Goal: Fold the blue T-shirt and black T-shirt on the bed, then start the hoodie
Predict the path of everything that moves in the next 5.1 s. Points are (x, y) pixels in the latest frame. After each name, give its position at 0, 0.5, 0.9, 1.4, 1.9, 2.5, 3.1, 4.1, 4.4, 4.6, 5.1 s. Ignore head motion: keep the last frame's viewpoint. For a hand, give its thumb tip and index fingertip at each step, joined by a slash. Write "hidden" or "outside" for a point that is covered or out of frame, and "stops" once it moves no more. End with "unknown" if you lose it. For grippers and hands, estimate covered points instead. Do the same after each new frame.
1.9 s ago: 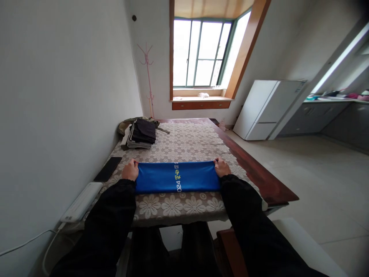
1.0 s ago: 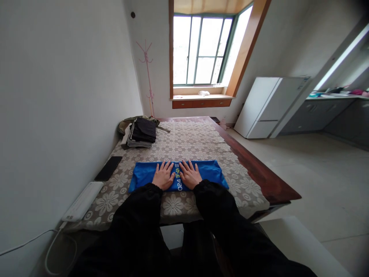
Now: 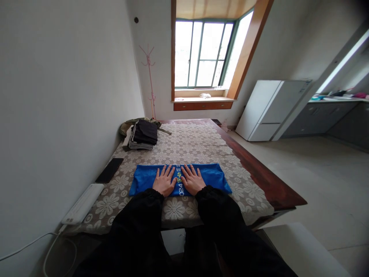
left hand: (176, 179)/(175, 168) (177, 178)/(175, 168) (177, 170)/(176, 165) (178, 173)/(177, 164) (179, 173)/(179, 164) (178, 174)/(178, 165) (179, 173)/(178, 165) (177, 173)/(175, 164) (164, 171)/(161, 163) (157, 170)/(154, 163) (154, 170)/(151, 163)

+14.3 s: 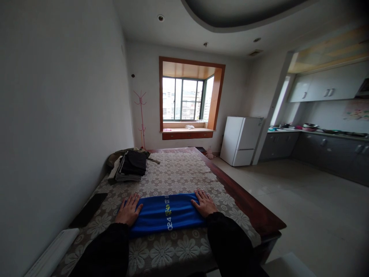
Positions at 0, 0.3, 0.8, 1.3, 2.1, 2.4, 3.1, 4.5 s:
blue T-shirt: (169, 212) (169, 212) (169, 212) (169, 212) (169, 212) (169, 212) (168, 213) (169, 222)
left hand: (141, 205)/(140, 197) (140, 205)/(140, 196) (138, 206)/(140, 196) (141, 206)/(145, 196) (163, 224)/(162, 208) (134, 229)/(133, 216) (114, 234)/(113, 238) (114, 244)/(109, 255)

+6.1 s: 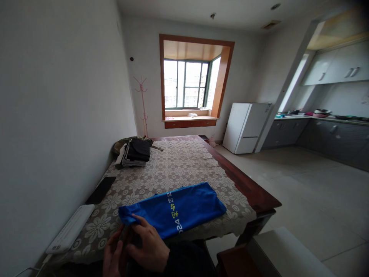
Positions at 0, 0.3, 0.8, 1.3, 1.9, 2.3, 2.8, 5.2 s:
blue T-shirt: (174, 209) (184, 200) (197, 204) (197, 203) (196, 203) (195, 203) (195, 208) (196, 207)
left hand: (120, 241)/(123, 230) (156, 234)/(150, 217) (187, 230)/(192, 221) (184, 231)/(191, 224) (183, 229)/(189, 224) (180, 229)/(189, 213) (171, 225)/(180, 216) (178, 224)/(171, 199)
right hand: (126, 252)/(122, 226) (182, 197)/(178, 184) (222, 204)/(216, 196) (223, 208)/(218, 200) (218, 202)/(213, 190) (201, 198)/(196, 188) (229, 229)/(228, 226) (217, 200)/(202, 183)

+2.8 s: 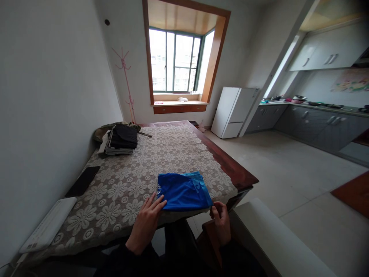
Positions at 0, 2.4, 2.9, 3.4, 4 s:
blue T-shirt: (183, 192) (184, 193) hidden hidden (214, 167)
left hand: (160, 210)/(169, 201) (166, 210)/(159, 186) (170, 189)/(170, 178) (170, 189)/(172, 181) (153, 170)/(153, 162)
right hand: (214, 207)/(214, 205) (205, 185)/(191, 169) unknown

